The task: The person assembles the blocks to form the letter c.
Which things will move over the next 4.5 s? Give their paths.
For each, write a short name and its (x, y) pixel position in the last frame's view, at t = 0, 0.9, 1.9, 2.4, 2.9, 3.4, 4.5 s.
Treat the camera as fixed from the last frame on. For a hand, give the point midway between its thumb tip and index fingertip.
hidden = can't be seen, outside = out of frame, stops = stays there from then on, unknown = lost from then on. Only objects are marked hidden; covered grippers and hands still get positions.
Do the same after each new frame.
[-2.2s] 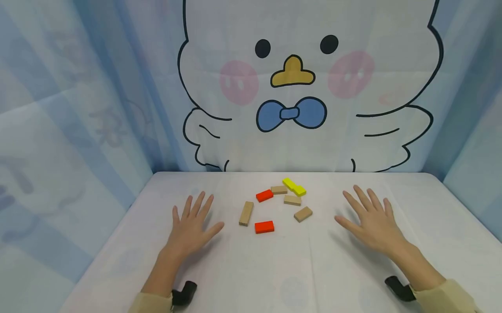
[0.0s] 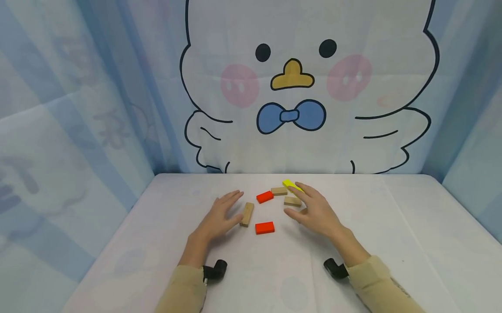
left hand: (245, 203) (247, 205) (247, 209) (247, 210) (249, 210) (251, 210) (256, 211)
right hand: (289, 198) (270, 208) (264, 225) (265, 230) (267, 230) (267, 232) (262, 235)

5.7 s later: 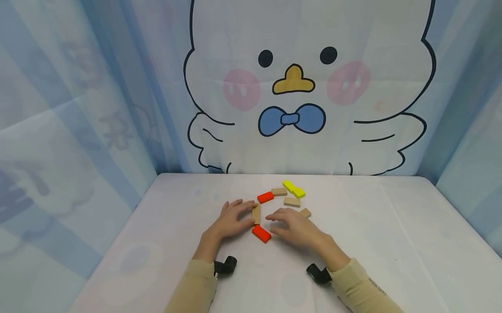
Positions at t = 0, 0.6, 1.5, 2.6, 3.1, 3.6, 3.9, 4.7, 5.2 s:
plain wooden block: (304, 214) (303, 215) (302, 216) (297, 224) (294, 227) (291, 229) (288, 231) (282, 240) (279, 243)
right hand: (270, 224) (290, 212) (301, 216) (298, 223) (296, 226) (293, 229) (289, 232) (285, 240) (282, 242)

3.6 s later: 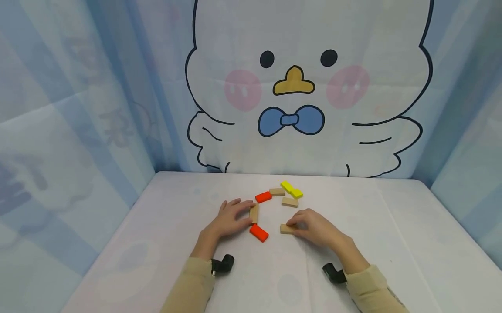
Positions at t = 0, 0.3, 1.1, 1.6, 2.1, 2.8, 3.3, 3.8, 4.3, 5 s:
plain wooden block: (289, 229) (286, 231) (280, 240) stops
right hand: (291, 229) (287, 231) (283, 240) (280, 241) (280, 241) (284, 233) (289, 217) (292, 204) (290, 203) (288, 206)

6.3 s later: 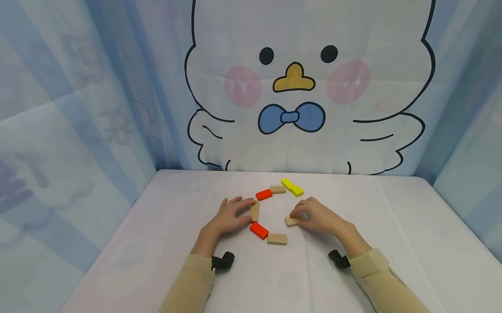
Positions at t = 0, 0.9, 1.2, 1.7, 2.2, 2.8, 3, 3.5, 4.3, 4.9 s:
plain wooden block: (293, 221) (294, 224) (295, 224) (295, 227) (294, 230) (295, 232) stops
right hand: (295, 220) (296, 225) (294, 227) (294, 229) (294, 231) (293, 234) (293, 235) (294, 236) (294, 234) (299, 217)

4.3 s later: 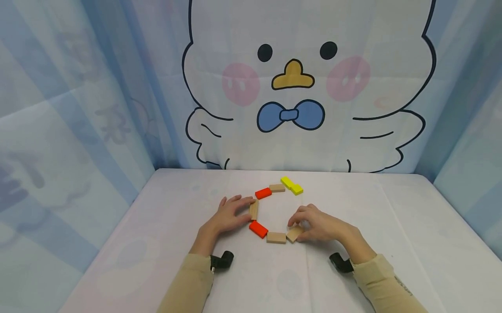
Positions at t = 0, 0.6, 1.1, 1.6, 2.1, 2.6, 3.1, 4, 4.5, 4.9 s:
yellow block: (296, 189) (296, 189) (296, 189) (296, 189) (297, 191) (298, 196) (297, 199) (301, 202) (302, 212) (302, 216)
right hand: (294, 233) (299, 216) (299, 198) (297, 191) (298, 193) (300, 197) (299, 199) (303, 203) (304, 212) (305, 217)

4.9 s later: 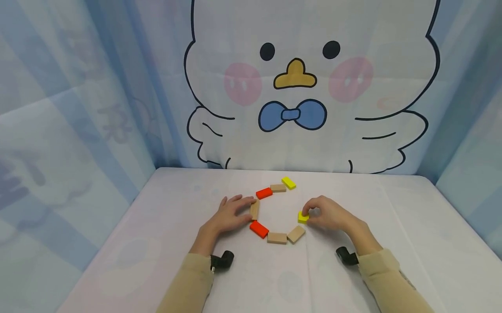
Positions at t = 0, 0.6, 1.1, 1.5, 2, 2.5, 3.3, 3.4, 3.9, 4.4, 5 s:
right hand: (306, 217) (306, 220) (306, 221) (306, 221) (306, 221) (306, 222) (302, 213) (300, 209) (287, 194) (274, 185) (268, 187)

